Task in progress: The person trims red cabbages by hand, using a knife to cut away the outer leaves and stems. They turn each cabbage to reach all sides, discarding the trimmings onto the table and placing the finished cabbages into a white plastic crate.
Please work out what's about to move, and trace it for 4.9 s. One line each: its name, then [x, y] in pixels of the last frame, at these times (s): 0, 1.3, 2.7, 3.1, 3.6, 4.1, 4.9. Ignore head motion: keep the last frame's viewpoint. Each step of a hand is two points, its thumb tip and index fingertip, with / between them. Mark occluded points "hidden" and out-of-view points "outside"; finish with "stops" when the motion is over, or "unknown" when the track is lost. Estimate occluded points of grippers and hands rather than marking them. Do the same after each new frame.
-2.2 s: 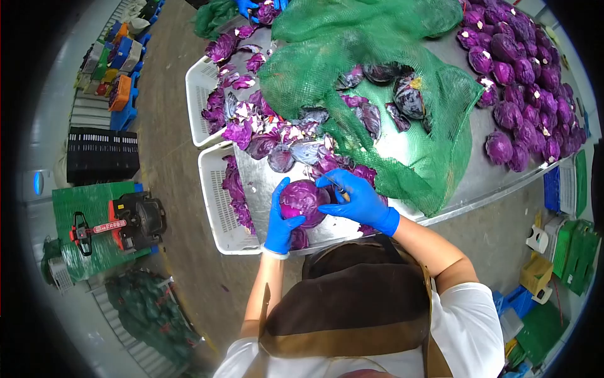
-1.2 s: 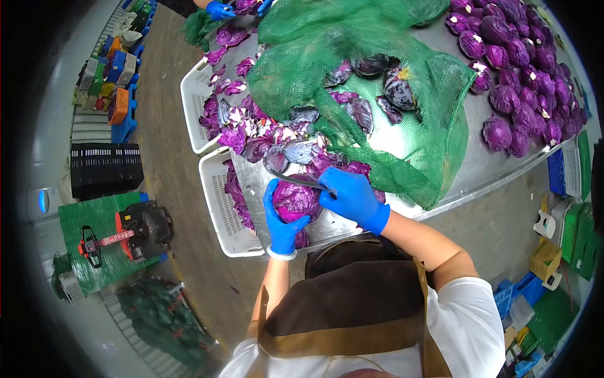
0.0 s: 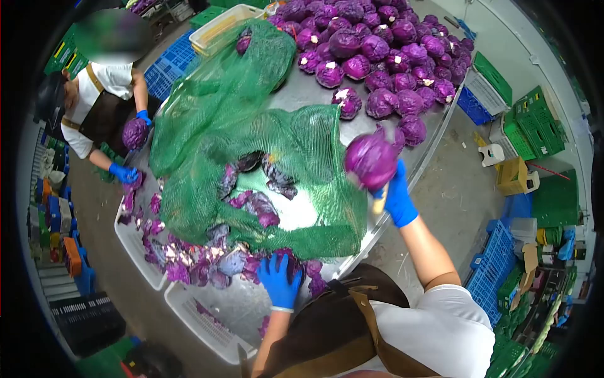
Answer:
red cabbage with pale stem: [277, 170] [286, 182] [242, 301] [240, 299] [240, 297] [237, 300] [251, 303]
curved knife: [380, 197] [311, 174] [254, 295] [250, 291] [250, 288] [251, 280] [232, 276]
green mesh sack: [264, 180] [265, 197] [238, 214] stops
left hand: [299, 272]/[286, 256] [262, 197]/[257, 192] [259, 310]/[217, 305] [255, 305]/[217, 300] [253, 304]/[217, 296] [246, 309]/[212, 300] [256, 308]/[233, 314]
right hand: [396, 158]/[371, 159] [318, 189]/[306, 170] [272, 305]/[259, 297] [264, 295]/[260, 292] [265, 291]/[263, 288] [265, 284]/[265, 281] [242, 281]/[244, 274]

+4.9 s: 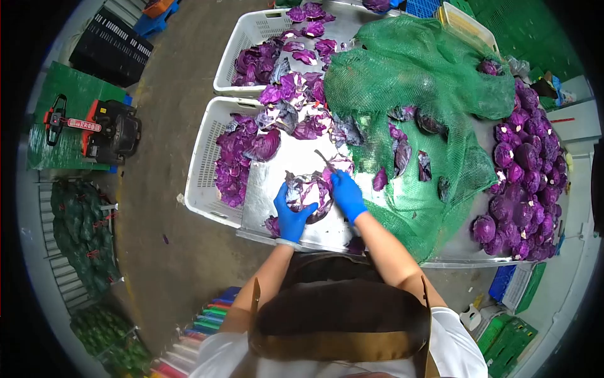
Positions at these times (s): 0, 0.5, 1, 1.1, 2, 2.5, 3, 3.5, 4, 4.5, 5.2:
red cabbage with pale stem: [309, 197] [308, 200] [318, 195] [310, 191] [318, 197] [317, 200] [322, 201] [316, 191] [319, 201] [324, 200] [323, 212]
curved knife: [327, 163] [327, 179] [334, 150] [326, 161] [345, 163] [327, 181] [347, 173] [321, 173] [342, 159] [337, 189] [338, 188]
small purple cabbage leaf: hidden hidden hidden hidden [330, 160] [374, 174] stops
cupped purple cabbage leaf: hidden hidden hidden hidden hidden hidden hidden hidden [334, 168] [366, 160] [366, 160]
left hand: [316, 207]/[284, 185] [307, 213]/[288, 179] [324, 204]/[301, 174] [311, 199]/[292, 173] [321, 208]/[297, 180] [322, 204]/[297, 182] [324, 213]/[305, 178] [320, 194]/[297, 173] [324, 215]/[303, 183] [317, 212]/[307, 178] [298, 186]/[288, 180]
right hand: [332, 176]/[335, 173] [335, 187]/[334, 169] [338, 160]/[341, 154] [331, 170]/[338, 159] [341, 171]/[346, 162] [339, 197]/[336, 183] [342, 186]/[351, 171] [329, 186]/[322, 169] [341, 166]/[344, 155] [331, 198]/[338, 183] [333, 211]/[333, 196]

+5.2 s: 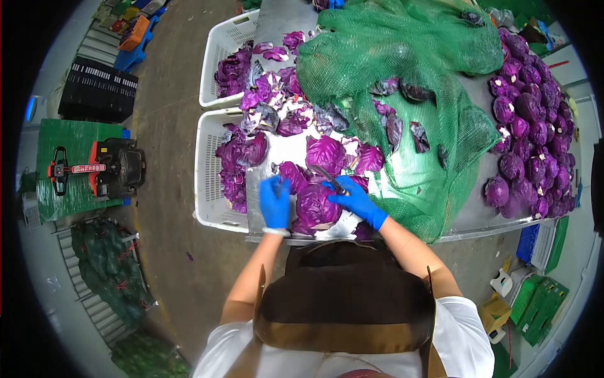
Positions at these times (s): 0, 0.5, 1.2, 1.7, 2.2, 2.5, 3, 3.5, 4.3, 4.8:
red cabbage with pale stem: [318, 204] [303, 213] [317, 185] [320, 180] [319, 198] [320, 196] [321, 196] [321, 198] [314, 213] [303, 214]
curved knife: [328, 178] [309, 162] [335, 179] [327, 169] [344, 153] [343, 176] [329, 182] [335, 181] [334, 204] [319, 198]
broad purple cabbage leaf: hidden hidden hidden hidden [332, 162] [347, 166] stops
left hand: [289, 184]/[279, 180] [297, 214]/[287, 194] [330, 203]/[302, 166] [332, 194]/[302, 162] [327, 219]/[301, 191] [320, 207]/[302, 181] [319, 209]/[307, 172] [319, 202]/[310, 173] [274, 164]/[266, 158] [315, 220]/[283, 201]
right hand: [327, 201]/[326, 187] [316, 177]/[318, 173] [340, 189]/[338, 174] [341, 185]/[331, 165] [341, 163]/[348, 151] [334, 199]/[338, 181] [326, 205]/[329, 184] [328, 204]/[331, 184] [325, 228]/[330, 199] [319, 203]/[322, 194]

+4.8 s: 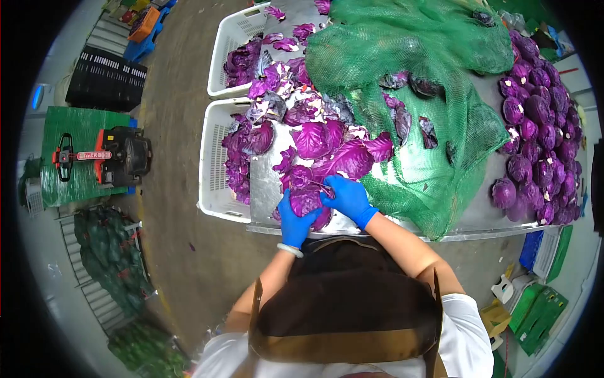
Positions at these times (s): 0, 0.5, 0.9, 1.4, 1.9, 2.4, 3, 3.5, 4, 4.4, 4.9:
red cabbage with pale stem: [307, 204] [289, 206] [279, 193] [323, 193] [328, 176] [334, 164] [329, 182] [328, 187] [302, 204] [309, 191] [327, 186]
curved knife: [324, 188] [337, 182] [296, 131] [324, 169] [335, 168] [346, 138] [342, 173] [346, 156] [352, 145] [345, 170] [342, 162]
cupped purple cabbage leaf: [311, 140] [311, 140] [295, 109] stops
broad purple cabbage leaf: [352, 159] [352, 159] [319, 137] [321, 140] [321, 140] [321, 140] hidden hidden hidden hidden hidden
left hand: [318, 211]/[287, 190] [268, 206]/[277, 192] [250, 198]/[277, 182] [331, 213]/[304, 180] [344, 188]/[308, 154] [347, 185]/[314, 151] [340, 195]/[314, 163] [334, 207]/[319, 170] [310, 217]/[289, 183] [318, 207]/[291, 170] [299, 182]/[330, 183]
right hand: [324, 194]/[327, 185] [337, 192]/[342, 184] [287, 152]/[298, 144] [327, 202]/[330, 174] [353, 188]/[344, 165] [353, 152]/[351, 141] [353, 185]/[349, 172] [336, 166]/[344, 154] [342, 168]/[349, 155] [342, 175]/[344, 164] [335, 187]/[340, 172]

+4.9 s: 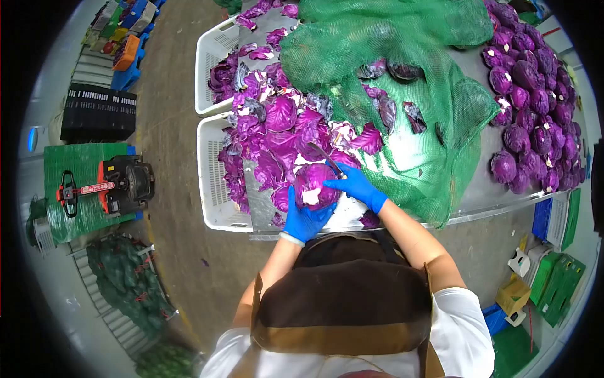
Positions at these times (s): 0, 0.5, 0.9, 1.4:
curved knife: [328, 161] [333, 177] [329, 171] [337, 147]
left hand: [289, 187]/[321, 182] [330, 197]/[303, 167] [339, 188]/[306, 163] [333, 202]/[308, 170]
right hand: [324, 186]/[329, 170] [341, 188]/[335, 171] [349, 187]/[337, 165] [343, 162]/[344, 150]

